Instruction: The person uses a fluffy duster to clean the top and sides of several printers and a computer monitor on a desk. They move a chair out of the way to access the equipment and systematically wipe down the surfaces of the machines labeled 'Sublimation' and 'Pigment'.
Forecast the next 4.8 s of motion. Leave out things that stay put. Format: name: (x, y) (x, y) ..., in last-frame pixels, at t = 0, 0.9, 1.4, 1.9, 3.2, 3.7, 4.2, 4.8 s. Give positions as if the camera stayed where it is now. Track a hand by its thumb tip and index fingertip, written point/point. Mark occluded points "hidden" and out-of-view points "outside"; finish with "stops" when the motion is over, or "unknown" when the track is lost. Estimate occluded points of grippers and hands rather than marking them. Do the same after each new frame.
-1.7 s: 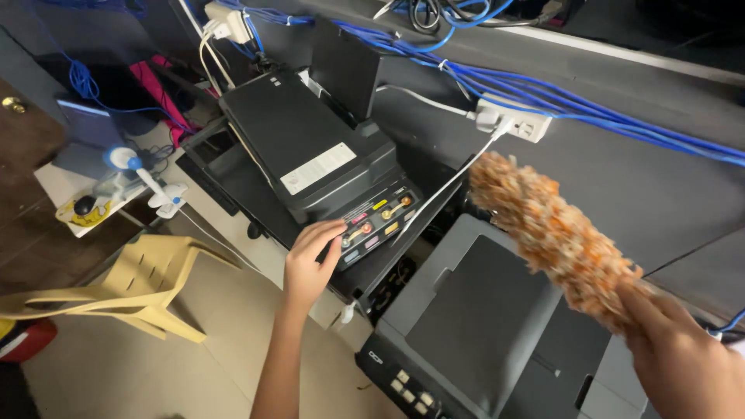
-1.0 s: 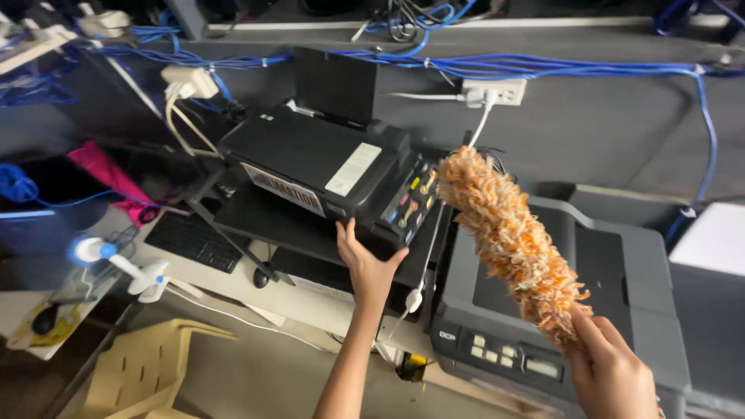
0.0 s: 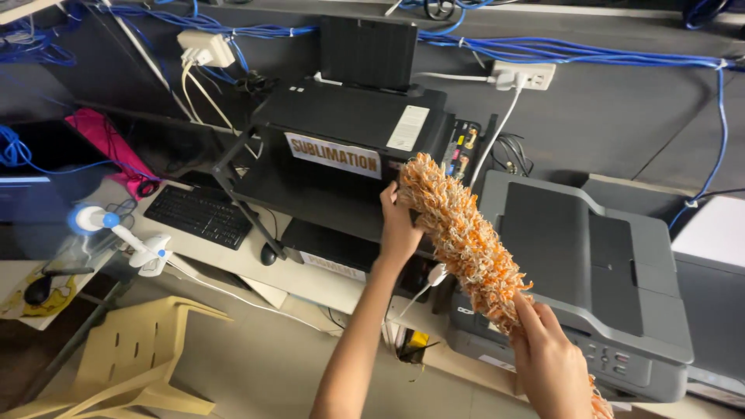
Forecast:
orange fluffy duster: (471, 256) (381, 301) (326, 280) (312, 287) (309, 259) (252, 239) (303, 270) (263, 253)
black printer labeled Sublimation: (355, 128) (328, 149) (328, 149) (337, 154) (323, 157) (338, 157) (342, 155) (348, 148)
left hand: (430, 209)/(402, 183) (278, 249)/(281, 244) (280, 207)/(295, 201) (274, 169)/(308, 181) (263, 166)/(296, 178) (273, 165)/(305, 180) (277, 164)/(307, 179) (277, 159)/(308, 173)
right hand: (515, 332)/(516, 293) (362, 342)/(372, 322) (329, 333)/(338, 303) (300, 333)/(314, 311) (302, 280)/(305, 272) (251, 258)/(253, 246) (282, 296)/(290, 283) (278, 291)/(281, 275)

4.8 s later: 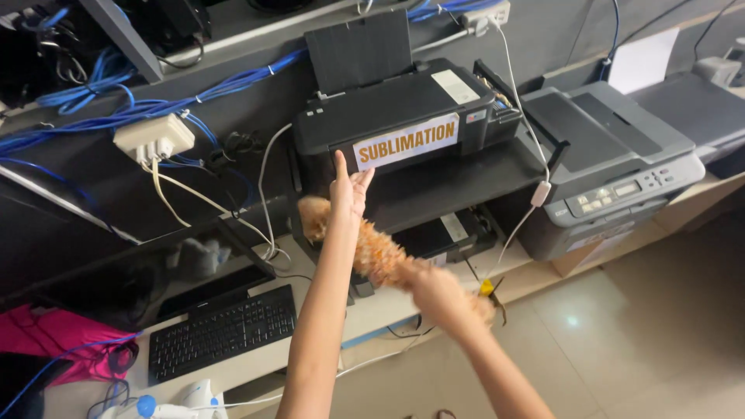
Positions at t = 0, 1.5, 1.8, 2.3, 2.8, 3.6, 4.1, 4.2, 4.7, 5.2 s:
orange fluffy duster: (382, 258) (430, 251) (422, 237) (363, 261) (308, 199) (376, 299) (406, 299) (399, 285) (442, 251) (402, 257)
black printer labeled Sublimation: (398, 116) (383, 116) (383, 111) (415, 119) stops
left hand: (337, 155)/(361, 164) (321, 170)/(294, 165) (320, 175)/(296, 169) (342, 274)/(348, 261) (298, 243)/(309, 240) (311, 303)/(321, 298) (388, 306)/(383, 293) (398, 302)/(389, 289) (415, 290)/(402, 279) (422, 277)/(413, 277)
right hand: (431, 281)/(420, 265) (477, 297)/(464, 263) (480, 296)/(470, 263) (389, 306)/(377, 274) (334, 228)/(325, 215) (403, 356)/(400, 343) (427, 346)/(427, 320) (433, 324)/(429, 302) (443, 282)/(440, 275) (436, 290)/(428, 273)

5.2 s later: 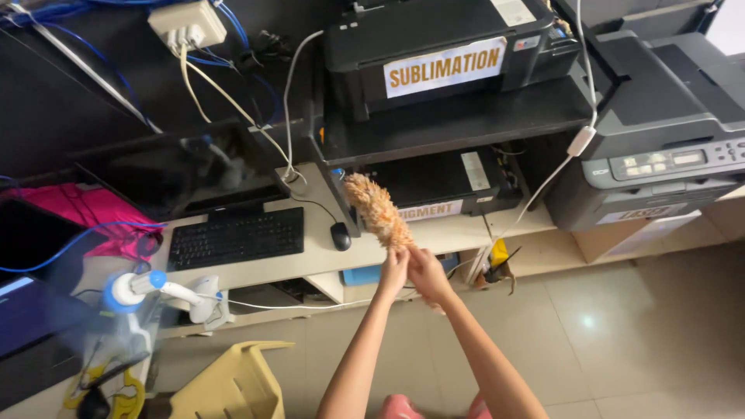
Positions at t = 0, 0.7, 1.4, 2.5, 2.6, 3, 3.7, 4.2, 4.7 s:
orange fluffy duster: (388, 223) (419, 195) (407, 196) (495, 199) (530, 199) (539, 213) (519, 196) (525, 219) (511, 264)
left hand: (407, 249)/(400, 246) (424, 241)/(412, 227) (426, 241)/(417, 227) (512, 247)/(494, 223) (511, 247)/(493, 224) (512, 239)/(505, 220) (507, 229)/(494, 209) (501, 241)/(490, 219) (472, 256)/(461, 241)
right hand: (411, 265)/(410, 246) (423, 232)/(424, 219) (421, 222)/(424, 215) (513, 235)/(512, 216) (526, 236)/(532, 218) (549, 253)/(551, 234) (528, 253)/(528, 230) (520, 277)/(531, 251) (517, 290)/(513, 279)

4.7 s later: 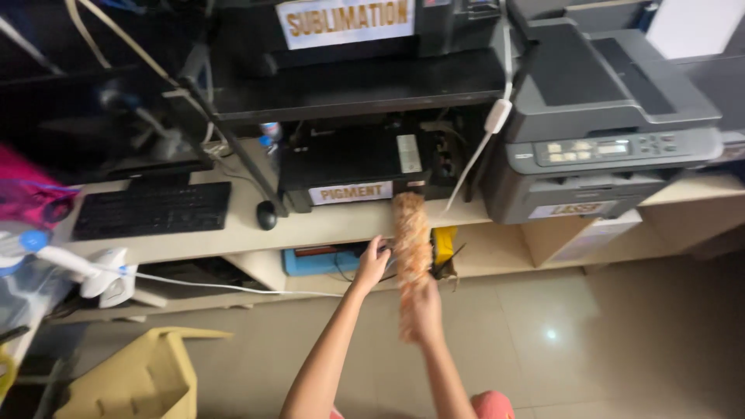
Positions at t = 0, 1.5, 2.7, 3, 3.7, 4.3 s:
orange fluffy duster: (412, 256) (344, 281) (354, 266) (355, 262) (412, 246) (349, 233)
printer front flap labeled Pigment: (350, 192) (350, 192) (354, 187) (346, 182) (343, 191) (342, 231)
left hand: (389, 250)/(380, 235) (331, 256)/(333, 248) (317, 200)/(327, 194) (312, 202)/(318, 195) (330, 193)/(326, 179) (330, 227)/(338, 218)
right hand: (415, 281)/(415, 271) (359, 322)/(365, 300) (374, 313)/(376, 284) (373, 306)/(373, 292) (399, 317)/(409, 295) (380, 285)/(381, 262)

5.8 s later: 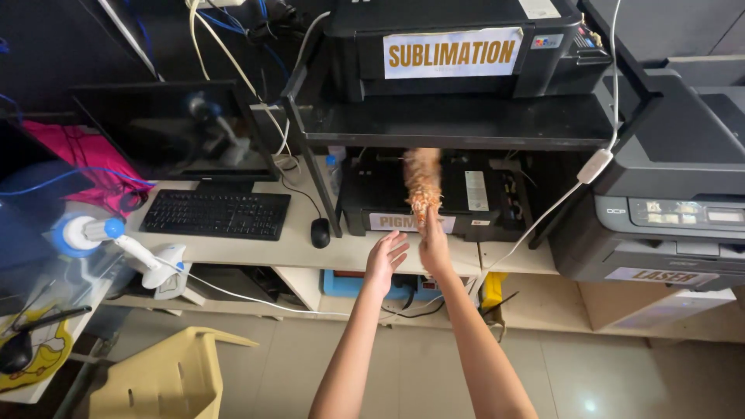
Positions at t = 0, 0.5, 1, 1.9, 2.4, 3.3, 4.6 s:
orange fluffy duster: (424, 192) (405, 187) (439, 188) (427, 196) (416, 217) (460, 258) (431, 227)
left hand: (388, 238)/(397, 231) (389, 240)/(398, 234) (390, 243)/(399, 236) (392, 243)/(401, 238) (393, 248)/(402, 243) (398, 294)/(405, 293) (376, 274)/(382, 267)
right hand: (425, 237)/(431, 207) (433, 227)/(433, 212) (444, 234)/(452, 218) (437, 248)/(438, 220) (439, 281)/(437, 260) (447, 326)/(458, 301) (435, 278)/(438, 267)

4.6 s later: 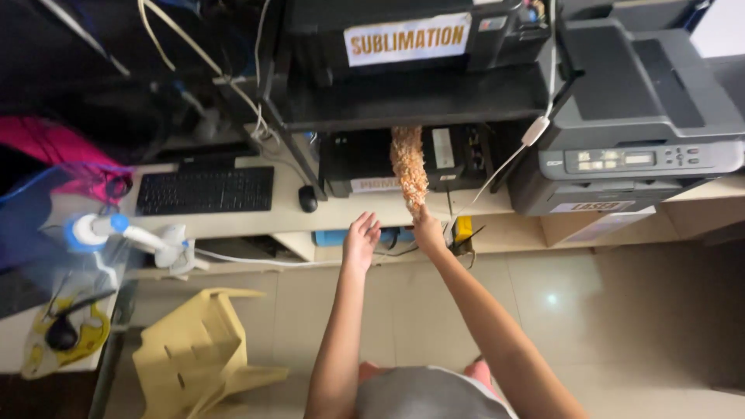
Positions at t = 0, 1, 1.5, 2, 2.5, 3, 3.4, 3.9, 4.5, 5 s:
orange fluffy duster: (410, 172) (466, 195) (445, 183) (480, 217) (557, 253) (582, 174) (489, 139) (340, 136) (419, 251) (380, 238)
white power cord with inline switch: (536, 132) (536, 132) (536, 132) (536, 132) (591, 93) (561, 45) outside (450, 39) (432, 96) (504, 127)
left hand: (362, 218)/(367, 212) (409, 213)/(415, 212) (437, 227)/(442, 225) (464, 196)/(464, 192) (508, 165)/(499, 144) (427, 143)/(426, 143) (433, 116)/(438, 112) (325, 152)/(334, 145) (350, 197)/(354, 194) (339, 226)/(342, 220)
right hand: (415, 218)/(418, 208) (464, 243)/(471, 231) (451, 217)/(456, 206) (497, 273)/(496, 262) (612, 309)/(595, 290) (649, 272)/(639, 248) (511, 225)/(507, 198) (399, 210)/(394, 186) (456, 280)/(452, 269) (427, 268)/(423, 252)

